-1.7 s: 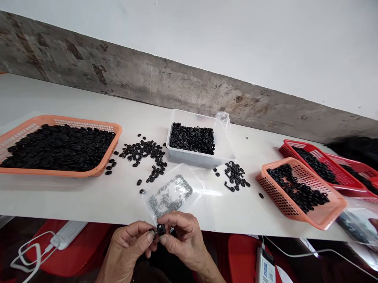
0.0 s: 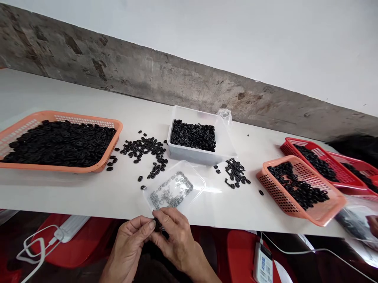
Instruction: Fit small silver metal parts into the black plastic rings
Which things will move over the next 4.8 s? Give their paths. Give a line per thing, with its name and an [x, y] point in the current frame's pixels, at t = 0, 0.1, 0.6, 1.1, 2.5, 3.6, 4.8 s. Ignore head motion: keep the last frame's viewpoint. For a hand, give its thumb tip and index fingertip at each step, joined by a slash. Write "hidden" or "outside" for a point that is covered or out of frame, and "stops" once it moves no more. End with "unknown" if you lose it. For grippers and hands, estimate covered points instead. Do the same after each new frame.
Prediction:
black oval plastic shell: [158, 225] [158, 226] [158, 231] [155, 230] [153, 228] [148, 226] hidden
left hand: [156, 220]/[155, 226] [155, 219]/[155, 227] [155, 225]/[155, 241] [150, 226]/[149, 246] [151, 225]/[154, 233] [145, 223]/[150, 224] [111, 160]/[115, 156]
right hand: [151, 232]/[151, 212] [150, 235]/[150, 215] [150, 249]/[149, 221] [145, 244]/[143, 223] [146, 234]/[142, 225] [142, 247]/[142, 215] [157, 194]/[152, 189]

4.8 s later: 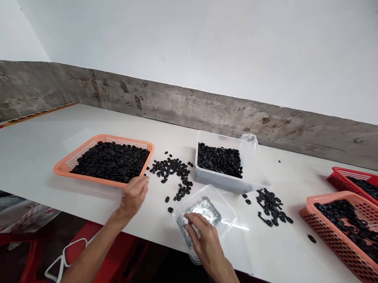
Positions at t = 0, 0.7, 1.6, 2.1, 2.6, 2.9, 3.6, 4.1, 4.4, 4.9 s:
black plastic ring: hidden hidden hidden [163, 183] [182, 216] [189, 227] [196, 239] [194, 242] [195, 243] [198, 242]
small silver metal pin: hidden hidden hidden hidden hidden [200, 224] [202, 241] [200, 243] [200, 244] [182, 238]
left hand: [145, 180]/[148, 176] [173, 183]/[172, 177] [165, 186]/[165, 181] [167, 183]/[167, 182] [184, 215]/[183, 214] [193, 227]/[191, 225] [199, 239]/[198, 239] [198, 241]/[198, 243] [197, 243]/[197, 244] [203, 245]/[203, 244]
right hand: [187, 221]/[182, 215] [197, 226]/[188, 218] [204, 222]/[195, 221] [210, 218]/[202, 209] unknown

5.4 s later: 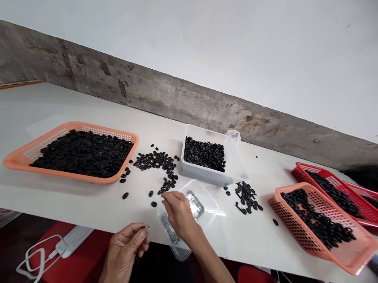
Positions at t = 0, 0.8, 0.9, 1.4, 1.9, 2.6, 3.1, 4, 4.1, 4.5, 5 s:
black plastic ring: [145, 228] [135, 223] [142, 228] [145, 233] [162, 248] [162, 253] [167, 258] [168, 262] stops
small silver metal pin: [148, 228] [137, 223] [145, 227] [148, 233] [165, 249] [166, 254] [171, 260] hidden hidden hidden hidden
black oval plastic shell: [151, 193] [154, 206] [155, 208] [158, 220] [169, 246] [173, 253] [184, 265] [177, 266] stops
left hand: [149, 228]/[148, 228] [138, 224]/[138, 225] [145, 227]/[145, 229] [146, 231]/[148, 228] [163, 245]/[165, 241] [166, 250]/[168, 245] [172, 258]/[171, 261] [170, 262]/[170, 265] [169, 263]/[170, 267] [169, 263]/[169, 267] [167, 263]/[167, 268]
right hand: [165, 202]/[160, 200] [146, 189]/[147, 185] [146, 188]/[147, 185] [157, 223]/[153, 219] [177, 253]/[168, 242] [176, 259]/[168, 257] [180, 271]/[180, 256] [174, 279]/[172, 260] stops

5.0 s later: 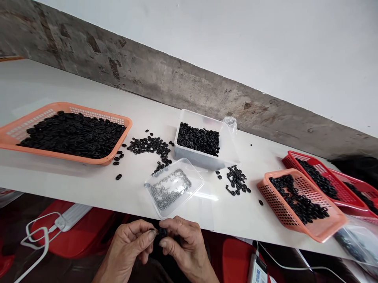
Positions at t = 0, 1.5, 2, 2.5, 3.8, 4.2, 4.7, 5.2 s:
black oval plastic shell: [162, 233] [158, 228] [158, 233] [159, 234] [163, 237] [162, 237] [161, 237] [154, 232]
left hand: [156, 230]/[156, 235] [157, 230]/[156, 235] [155, 225]/[153, 250] [156, 229]/[154, 250] [159, 233]/[160, 255] [158, 235]/[158, 256] [157, 235]/[158, 258] [152, 229]/[151, 249]
right hand: [159, 242]/[157, 227] [150, 246]/[153, 219] [153, 246]/[152, 223] [154, 249]/[152, 222] [154, 248]/[155, 226] [154, 245]/[153, 229] [154, 242]/[150, 230] [149, 253]/[151, 222]

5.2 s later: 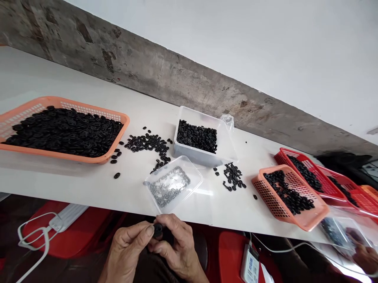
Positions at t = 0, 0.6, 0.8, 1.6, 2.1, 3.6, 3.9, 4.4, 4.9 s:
left hand: [155, 228]/[155, 247] [81, 136]/[80, 137] [113, 148]/[113, 146] [151, 154]/[152, 149] [145, 153]/[146, 149] [169, 204]/[169, 206] [167, 204]/[168, 209] [170, 210]/[170, 210] [166, 206]/[168, 209]
right hand: [154, 252]/[154, 221] [172, 193]/[168, 195] [175, 191]/[169, 191] [177, 192]/[171, 191] [182, 190]/[173, 184] [175, 204]/[171, 208] [173, 206]/[168, 211] [172, 209]/[167, 212] [170, 210]/[166, 206]

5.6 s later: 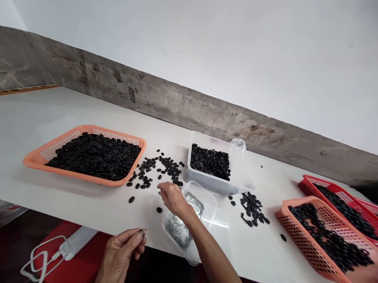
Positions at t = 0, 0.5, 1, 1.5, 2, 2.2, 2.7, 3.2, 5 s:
black plastic ring: [143, 231] [125, 227] [138, 236] [164, 270] [170, 274] [169, 274] [165, 276] [167, 280] hidden
small silver metal pin: [145, 230] [128, 226] [141, 237] [168, 273] [174, 276] [173, 277] [169, 277] hidden hidden
black oval plastic shell: hidden hidden [152, 227] [179, 263] [184, 278] [182, 279] [175, 281] outside [176, 269]
left hand: [145, 232]/[145, 232] [128, 227]/[127, 227] [139, 234]/[139, 233] [168, 265]/[171, 262] [173, 273]/[173, 281] [173, 272]/[172, 281] [168, 273]/outside [171, 279]/outside [175, 269]/[167, 268]
right hand: [161, 192]/[157, 191] [147, 189]/[147, 184] [148, 231]/[145, 223] [174, 270]/[172, 262] outside/[178, 269] outside/[176, 268] outside/[168, 271] outside/[167, 273] [168, 279]/[167, 252]

